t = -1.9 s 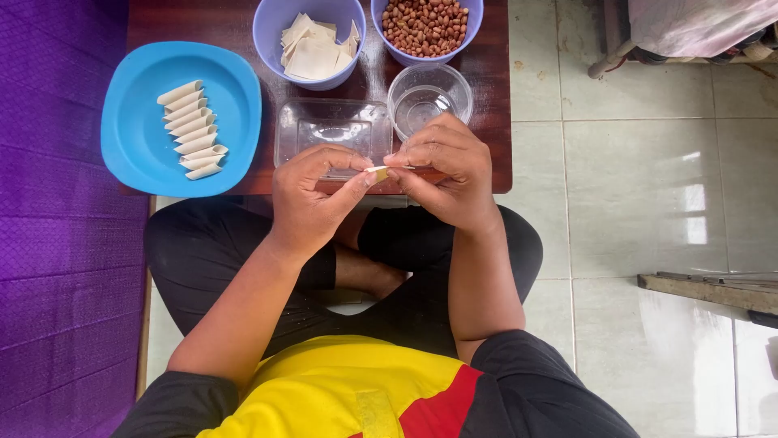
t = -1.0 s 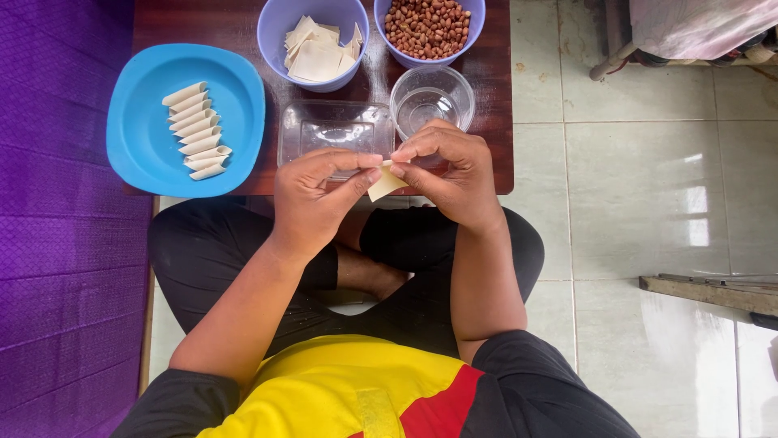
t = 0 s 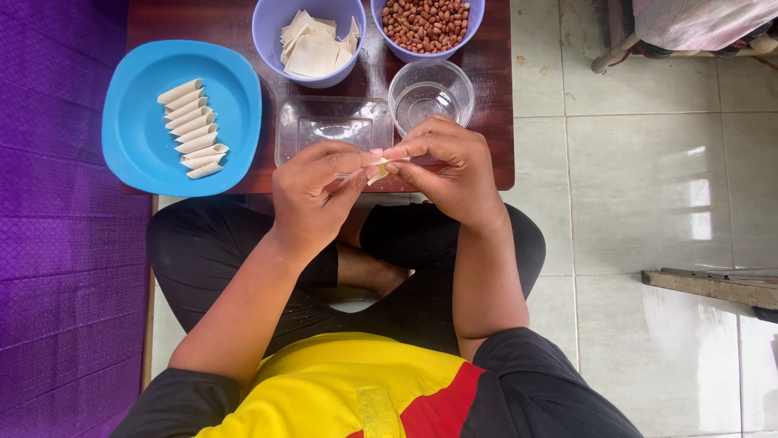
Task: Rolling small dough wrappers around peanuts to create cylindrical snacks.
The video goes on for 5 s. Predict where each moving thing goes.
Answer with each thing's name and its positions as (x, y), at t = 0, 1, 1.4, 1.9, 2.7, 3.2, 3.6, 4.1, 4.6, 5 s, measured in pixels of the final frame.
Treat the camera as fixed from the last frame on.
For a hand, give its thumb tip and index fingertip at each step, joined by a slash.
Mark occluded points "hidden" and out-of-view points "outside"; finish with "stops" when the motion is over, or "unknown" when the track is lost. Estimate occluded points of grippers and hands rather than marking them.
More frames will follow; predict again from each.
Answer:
square dough wrapper: (381, 169) (382, 163) (386, 165) (387, 165) (387, 161) (384, 157) (382, 156) (379, 157) (377, 148) (376, 144)
left hand: (374, 165)/(377, 160) (371, 161)/(369, 160) (375, 165)/(374, 162) (378, 164)/(373, 159) (377, 164)/(368, 157) (375, 166)/(366, 163) (376, 166)/(367, 159) (373, 167)/(363, 160) (373, 171)/(351, 128) (361, 158)/(348, 123)
right hand: (386, 164)/(390, 160) (383, 161)/(389, 159) (379, 165)/(387, 159) (385, 167)/(384, 166) (391, 167)/(395, 160) (398, 161)/(400, 159) (396, 161)/(398, 158) (393, 165)/(393, 161) (387, 166)/(392, 150) (384, 160)/(388, 142)

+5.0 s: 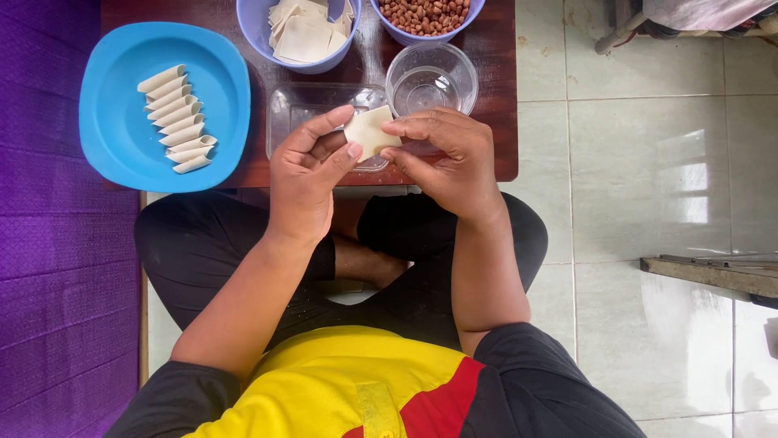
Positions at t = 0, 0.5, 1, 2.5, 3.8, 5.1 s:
square dough wrapper: (372, 133) (378, 146) (384, 151) (388, 156) (368, 153) (370, 154)
left hand: (356, 147)/(342, 109) (370, 153)/(354, 124) (372, 161)/(351, 134) (375, 163)/(359, 137) (359, 147)/(342, 129) (362, 148)/(343, 120)
right hand: (380, 151)/(385, 132) (386, 151)/(384, 128) (384, 155)/(386, 151) (385, 160)/(387, 159) (383, 161)/(387, 164) (391, 164)/(391, 164)

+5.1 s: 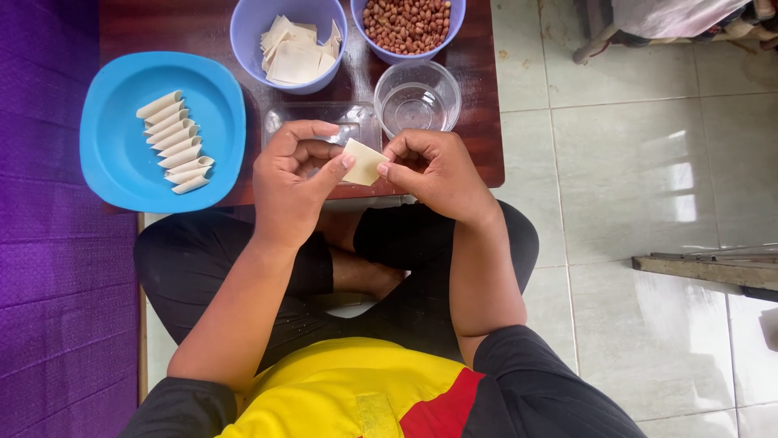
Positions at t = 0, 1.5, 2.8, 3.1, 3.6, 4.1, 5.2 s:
square dough wrapper: (362, 163) (370, 164) (380, 178) (367, 168) (382, 181) (366, 168) (376, 162)
left hand: (354, 158)/(335, 133) (377, 172)/(371, 165) (392, 187)/(389, 181) (375, 173)/(369, 168) (392, 186)/(388, 182) (374, 175)/(365, 167) (379, 172)/(373, 169)

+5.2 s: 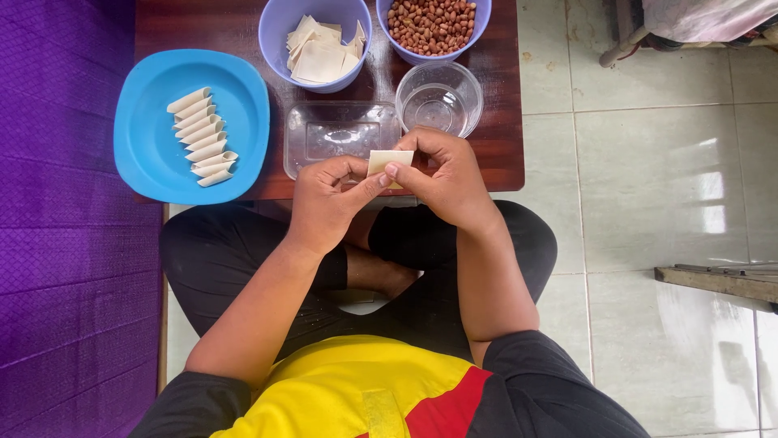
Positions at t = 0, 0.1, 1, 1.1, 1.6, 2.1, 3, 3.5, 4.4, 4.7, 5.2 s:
square dough wrapper: (389, 167) (387, 166) (385, 152) (383, 152) (398, 165) (399, 165) (386, 166) (374, 147) (379, 142) stops
left hand: (391, 177)/(386, 173) (391, 176)/(387, 174) (367, 157)/(365, 157) (366, 156)/(363, 156) (391, 175)/(387, 173) (390, 176)/(383, 181) (368, 157)/(366, 159) (375, 157)/(372, 175) (375, 165)/(366, 120) (377, 167)/(366, 124) (370, 164)/(357, 115)
right hand: (386, 172)/(390, 170) (390, 169)/(395, 167) (404, 150)/(406, 152) (403, 153)/(405, 154) (396, 164)/(402, 168) (386, 168)/(389, 165) (398, 153)/(399, 157) (389, 167)/(398, 174) (397, 163)/(398, 155) (393, 164)/(393, 147) (400, 154)/(397, 116)

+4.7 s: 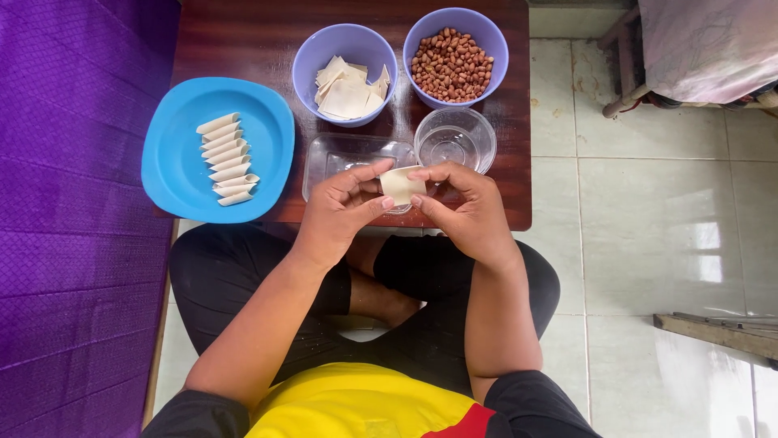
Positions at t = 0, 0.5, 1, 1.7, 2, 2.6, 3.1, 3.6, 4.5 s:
square dough wrapper: (402, 185) (401, 185) (403, 192) (406, 198) (405, 198) (398, 212) (392, 204) (378, 195) (367, 173)
left hand: (395, 204)/(387, 163) (390, 200)/(380, 155) (396, 201)/(390, 172) (395, 206)/(391, 185) (394, 205)/(390, 185) (393, 200)/(393, 203) (384, 195)/(386, 201) (382, 197)/(367, 176) (364, 193)/(363, 178)
right hand: (411, 203)/(413, 187) (418, 194)/(418, 160) (415, 193)/(417, 163) (427, 182)/(420, 196) (428, 182)/(422, 189) (406, 202)/(409, 209) (402, 206)/(403, 213) (398, 199)/(395, 192) (380, 186)/(378, 180)

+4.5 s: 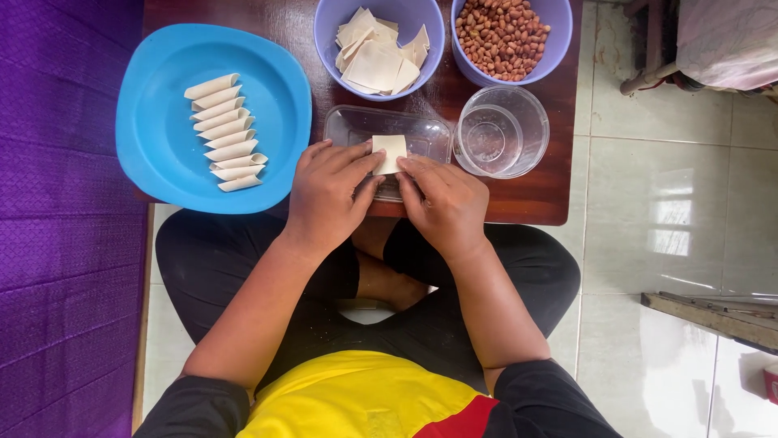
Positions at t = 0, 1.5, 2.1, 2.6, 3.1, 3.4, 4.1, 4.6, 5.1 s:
left hand: (382, 176)/(383, 159) (381, 170)/(380, 152) (382, 173)/(384, 161) (380, 173)/(382, 164) (386, 174)/(380, 157) (386, 175)/(385, 157) (380, 178)/(387, 157) (385, 179)/(392, 159) (392, 179)/(393, 147)
right hand: (403, 171)/(402, 164) (391, 164)/(402, 150) (388, 170)/(388, 146) (386, 175)/(383, 152) (392, 168)/(393, 147) (393, 166)/(401, 148) (397, 171)/(409, 166) (396, 170)/(405, 154) (399, 169)/(410, 157)

